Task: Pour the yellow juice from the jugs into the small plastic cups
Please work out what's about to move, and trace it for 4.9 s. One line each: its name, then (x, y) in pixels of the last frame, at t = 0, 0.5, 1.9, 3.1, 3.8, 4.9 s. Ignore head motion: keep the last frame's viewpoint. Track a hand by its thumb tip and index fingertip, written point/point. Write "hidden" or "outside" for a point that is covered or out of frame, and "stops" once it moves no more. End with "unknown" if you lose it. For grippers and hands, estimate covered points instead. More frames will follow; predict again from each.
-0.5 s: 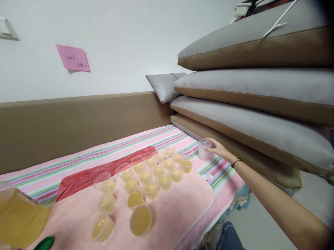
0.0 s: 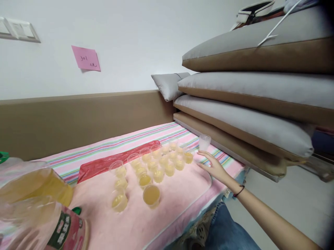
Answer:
small clear plastic cup: (151, 196) (154, 199) (75, 208) (37, 197) (29, 198) (30, 189)
right hand: (198, 163)/(198, 154) (153, 215)/(159, 191) (36, 243)/(57, 192) outside outside outside

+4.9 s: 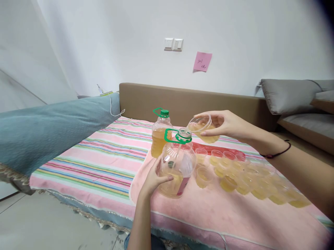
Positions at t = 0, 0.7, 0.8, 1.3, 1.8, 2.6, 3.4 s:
small clear plastic cup: (204, 128) (204, 124) (204, 124) (203, 123) (202, 121) (188, 122) (189, 128)
right hand: (200, 134)/(194, 119) (199, 132)/(190, 119) (200, 132)/(190, 119) (199, 132)/(188, 119) (197, 133)/(187, 122) (191, 127)/(173, 126) (194, 120)/(174, 130)

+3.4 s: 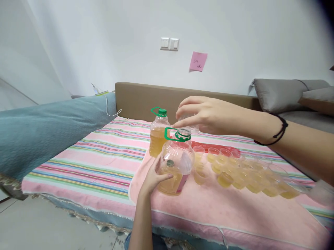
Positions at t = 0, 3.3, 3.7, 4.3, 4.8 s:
open clear plastic jug with green handle and pink label: (176, 164) hidden hidden (171, 154) (173, 155)
small clear plastic cup: (290, 191) (290, 191) (288, 183) (295, 201) (252, 194)
right hand: (193, 118)/(173, 129) (298, 191)/(302, 183) (290, 184)/(293, 179) (299, 202)/(301, 195) (253, 199)/(253, 188)

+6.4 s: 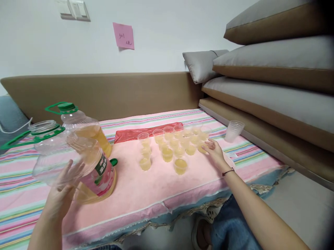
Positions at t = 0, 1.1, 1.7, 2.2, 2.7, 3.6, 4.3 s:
open clear plastic jug with green handle and pink label: (76, 165) (77, 165) (79, 164) (79, 163) (84, 161) stops
small clear plastic cup: (203, 147) (195, 153) (194, 156) (195, 156) (195, 155) (194, 153) (193, 152)
right hand: (202, 146)/(208, 139) (193, 162)/(195, 148) (195, 163)/(195, 149) (196, 161)/(193, 148) (196, 160)/(192, 147) (196, 157)/(186, 149) (195, 155)/(183, 152)

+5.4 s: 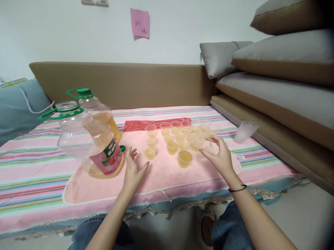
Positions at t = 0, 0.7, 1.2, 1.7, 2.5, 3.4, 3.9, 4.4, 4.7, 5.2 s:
small clear plastic cup: (210, 147) (254, 113) (245, 124) hidden hidden hidden hidden hidden hidden hidden
small clear plastic cup: (150, 152) (150, 152) (150, 152) (150, 152) (148, 152) (157, 143) (160, 141) (163, 140) (165, 139) (166, 138)
small clear plastic cup: hidden (193, 142) (193, 142) (193, 142) (197, 144) (196, 138) stops
right hand: (200, 149)/(208, 137) (256, 111)/(258, 111) (251, 118)/(260, 111) unknown

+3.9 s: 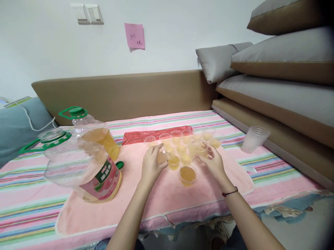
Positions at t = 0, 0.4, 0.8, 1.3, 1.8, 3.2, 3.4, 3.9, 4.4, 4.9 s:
small clear plastic cup: (161, 156) (164, 154) (166, 153) (167, 152) (168, 151) (154, 167) (153, 169) (153, 170) (154, 172) (156, 173)
left hand: (164, 160)/(164, 145) (164, 159)/(167, 144) (164, 159)/(167, 144) (165, 158)/(170, 143) (166, 156)/(173, 143) (163, 169)/(151, 158) (161, 170)/(150, 160) (160, 172)/(150, 161) (161, 174)/(151, 162) (164, 176)/(154, 163)
right hand: (197, 154)/(202, 143) (199, 154)/(204, 142) (198, 154)/(204, 142) (199, 154)/(204, 142) (199, 153)/(204, 141) (200, 155)/(198, 142) (200, 154)/(197, 141) (200, 152)/(189, 145) (201, 152)/(195, 141) (204, 154)/(202, 142)

